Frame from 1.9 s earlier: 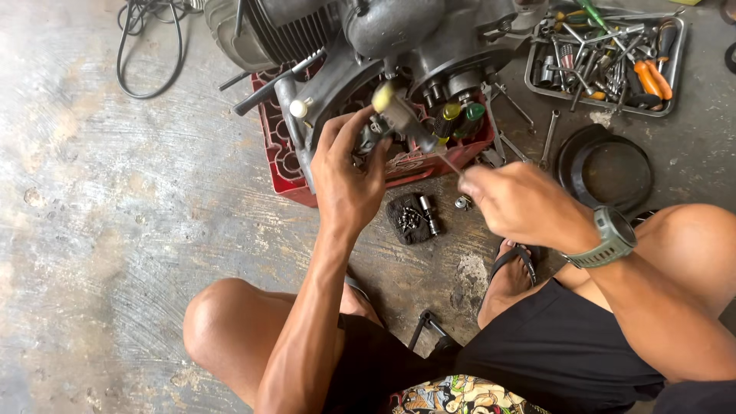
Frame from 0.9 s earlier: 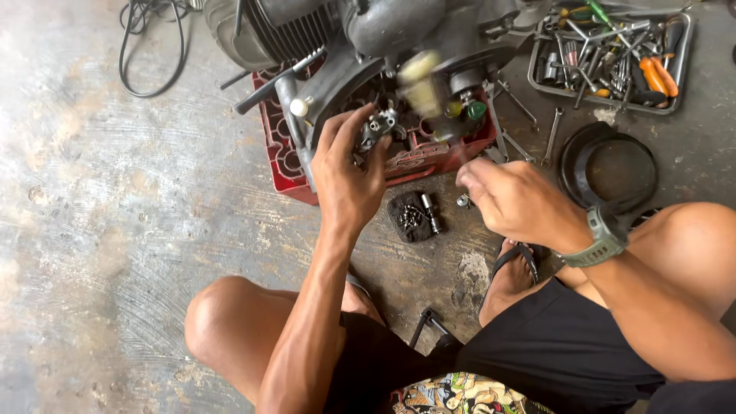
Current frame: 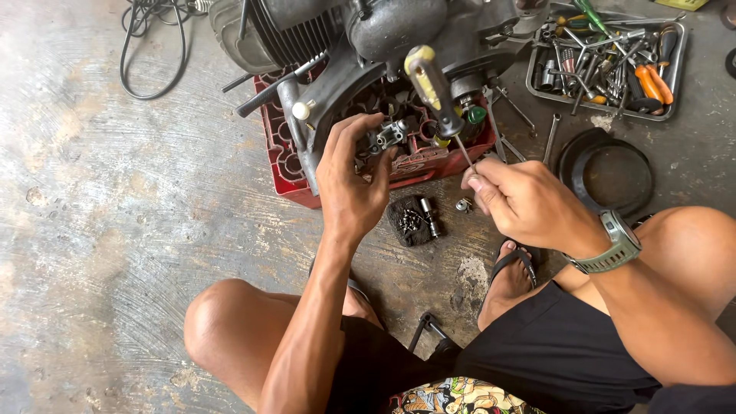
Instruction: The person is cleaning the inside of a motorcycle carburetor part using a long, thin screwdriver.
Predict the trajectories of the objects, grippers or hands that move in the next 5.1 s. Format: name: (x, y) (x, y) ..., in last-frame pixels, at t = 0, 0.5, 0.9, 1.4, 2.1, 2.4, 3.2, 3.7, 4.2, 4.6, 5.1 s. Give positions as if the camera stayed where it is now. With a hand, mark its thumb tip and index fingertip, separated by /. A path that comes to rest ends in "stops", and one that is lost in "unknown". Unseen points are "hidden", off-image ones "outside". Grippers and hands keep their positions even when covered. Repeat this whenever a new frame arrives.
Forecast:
yellow and black long screwdriver: (446, 116) (426, 131) (480, 104) (461, 125) (436, 131) (450, 127) (427, 131) (439, 134) (411, 156) (491, 88) (445, 110)
small metal carburetor part: (388, 136) (387, 136) (394, 139) (397, 150) (386, 141) (389, 139) (385, 138) (386, 138) (397, 134) (404, 134) (384, 137)
left hand: (393, 145)/(379, 116) (387, 145)/(374, 118) (389, 149)/(384, 122) (390, 163)/(392, 131) (393, 160)/(361, 122) (397, 160)/(361, 123) (400, 153)/(348, 124) (401, 150)/(343, 127) (392, 157)/(347, 126) (403, 152)/(396, 131) (385, 148)/(386, 140)
right hand: (477, 174)/(486, 202) (485, 185)/(474, 200) (491, 171)/(479, 184) (483, 192)/(474, 160) (484, 180)/(478, 175) (491, 171)/(477, 160) (473, 181)/(455, 182) (474, 182)/(456, 181) (473, 194)/(458, 191) (494, 156)/(476, 157) (463, 168)/(447, 169)

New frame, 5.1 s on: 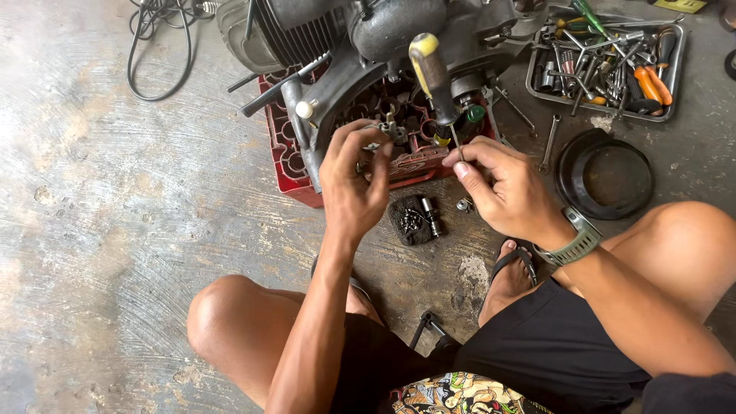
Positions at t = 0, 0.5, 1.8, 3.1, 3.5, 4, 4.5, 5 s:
yellow and black long screwdriver: (444, 107) (493, 61) (449, 107) hidden hidden hidden hidden (419, 130)
small metal carburetor part: (385, 133) (370, 134) (354, 135) (347, 143) (362, 167) (365, 164) (345, 131) (313, 80)
left hand: (386, 144)/(387, 136) (366, 145)/(364, 137) (332, 142)/(339, 131) (324, 150)/(334, 135) (345, 169)/(348, 158) (347, 166)/(351, 155) (322, 142)/(322, 120) (282, 118)/(281, 99)
right hand: (462, 163)/(446, 164) (454, 122)/(476, 91) (423, 110)/(446, 118) (439, 129)/(432, 130) (420, 144)/(421, 124) (389, 159)/(373, 146) (361, 132)/(359, 122) (325, 89)/(332, 89)

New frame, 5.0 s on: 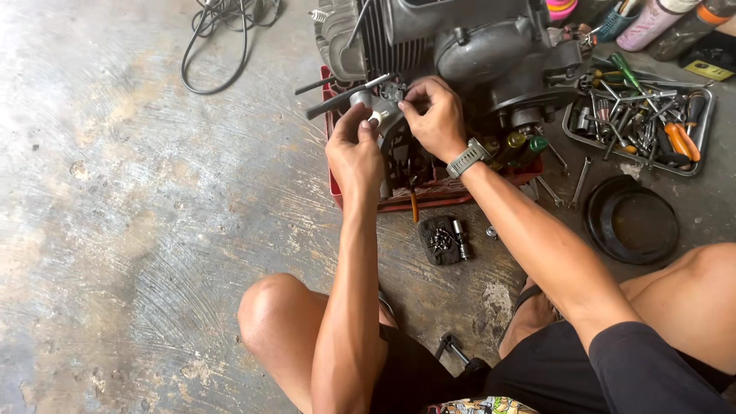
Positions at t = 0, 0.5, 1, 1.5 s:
small metal carburetor part: (393, 92) (391, 101) (392, 100) (425, 138)
right hand: (402, 102)/(410, 103) (395, 112)/(411, 103) (394, 111)/(410, 93) (433, 147)/(432, 135)

